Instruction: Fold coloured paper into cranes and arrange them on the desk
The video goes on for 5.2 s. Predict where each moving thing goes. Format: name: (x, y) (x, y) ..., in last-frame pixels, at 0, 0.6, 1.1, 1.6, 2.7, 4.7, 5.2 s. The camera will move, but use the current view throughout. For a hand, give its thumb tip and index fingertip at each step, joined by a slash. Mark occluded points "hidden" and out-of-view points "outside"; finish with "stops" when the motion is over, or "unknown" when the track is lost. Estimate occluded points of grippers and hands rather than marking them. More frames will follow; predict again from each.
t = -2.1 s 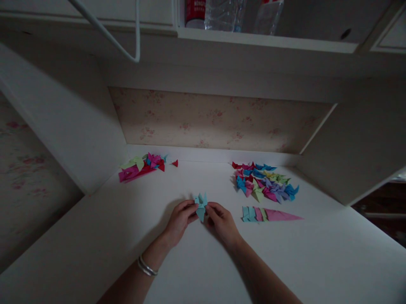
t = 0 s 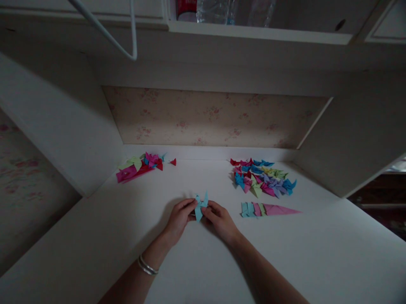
light blue paper crane: (200, 207) (200, 207) (201, 207) (201, 207) (203, 208) (302, 188) (297, 188)
left hand: (198, 202)/(201, 202) (198, 202)/(200, 203) (200, 202)/(201, 204) (201, 204)/(201, 206) (202, 206)/(201, 211) (299, 183)/(296, 183) (290, 176)/(290, 181)
right hand: (203, 209)/(200, 206) (203, 208)/(200, 207) (205, 207)/(202, 207) (205, 207)/(202, 207) (212, 206)/(207, 206) unknown

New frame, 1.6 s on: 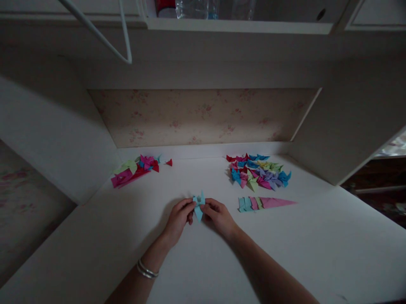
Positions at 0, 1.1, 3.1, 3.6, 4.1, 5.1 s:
light blue paper crane: (199, 206) (201, 206) (297, 179) (292, 179) stops
left hand: (197, 203)/(198, 205) (199, 205)/(199, 209) (294, 174)/(291, 174) (284, 168)/(284, 173) (207, 203)/(208, 208) (197, 215)/(201, 216)

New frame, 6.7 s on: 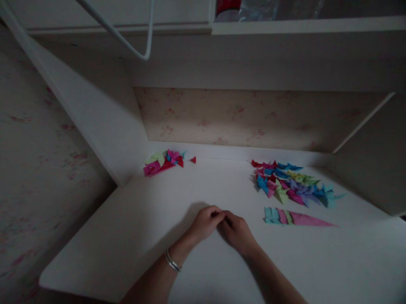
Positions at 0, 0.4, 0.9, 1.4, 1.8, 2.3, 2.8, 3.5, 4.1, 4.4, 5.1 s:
red paper crane: (193, 160) (193, 160) (193, 160) (193, 160) (193, 160) (193, 160) (197, 162) (203, 166) (215, 209) (217, 212) (217, 214)
left hand: (224, 214)/(226, 218) (224, 213)/(226, 217) (224, 209)/(225, 214) (223, 209)/(225, 214) (222, 208)/(225, 213) (220, 202)/(221, 208) (199, 160)/(197, 158) (207, 166)/(206, 165) (214, 217)/(216, 207) (211, 213)/(216, 210) (213, 214)/(214, 214)
right hand: (222, 218)/(217, 219) (222, 217)/(216, 217) (221, 214)/(216, 216) (221, 214)/(217, 213) (221, 213)/(216, 211) (220, 213)/(216, 215) (219, 215)/(215, 217) (219, 212)/(216, 210) (228, 215)/(221, 212) (227, 216)/(218, 220) (223, 216)/(219, 217)

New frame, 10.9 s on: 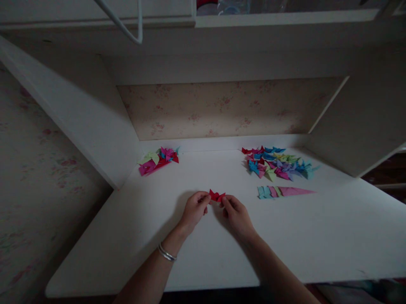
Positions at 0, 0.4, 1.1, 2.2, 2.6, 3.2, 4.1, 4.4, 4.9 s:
red paper crane: (217, 197) (217, 196) (217, 196) (217, 197) (217, 196) (217, 197) (217, 196) (223, 197) (241, 193)
left hand: (210, 196)/(211, 197) (211, 195)/(211, 197) (211, 196)/(211, 198) (211, 197)/(212, 199) (211, 197)/(211, 199) (210, 197)/(211, 199) (211, 196)/(212, 198) (217, 196)/(216, 193) (234, 192)/(234, 195)
right hand: (224, 197)/(220, 202) (224, 197)/(220, 202) (224, 197)/(220, 204) (224, 197)/(220, 203) (224, 197)/(220, 203) (224, 197)/(220, 203) (225, 195)/(222, 202) (232, 193)/(230, 200) (249, 186)/(247, 196)

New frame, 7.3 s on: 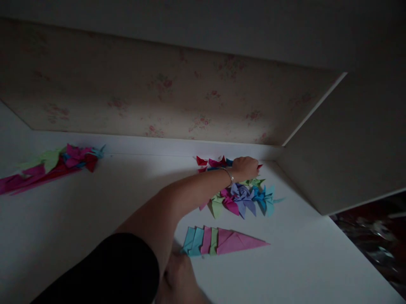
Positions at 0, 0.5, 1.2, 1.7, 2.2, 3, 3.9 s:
left hand: (257, 172)/(254, 170) (143, 246)/(135, 264) (78, 256)/(72, 273) (61, 270)/(53, 288) (67, 271)/(57, 289) (63, 272)/(57, 289) (65, 272)/(54, 290)

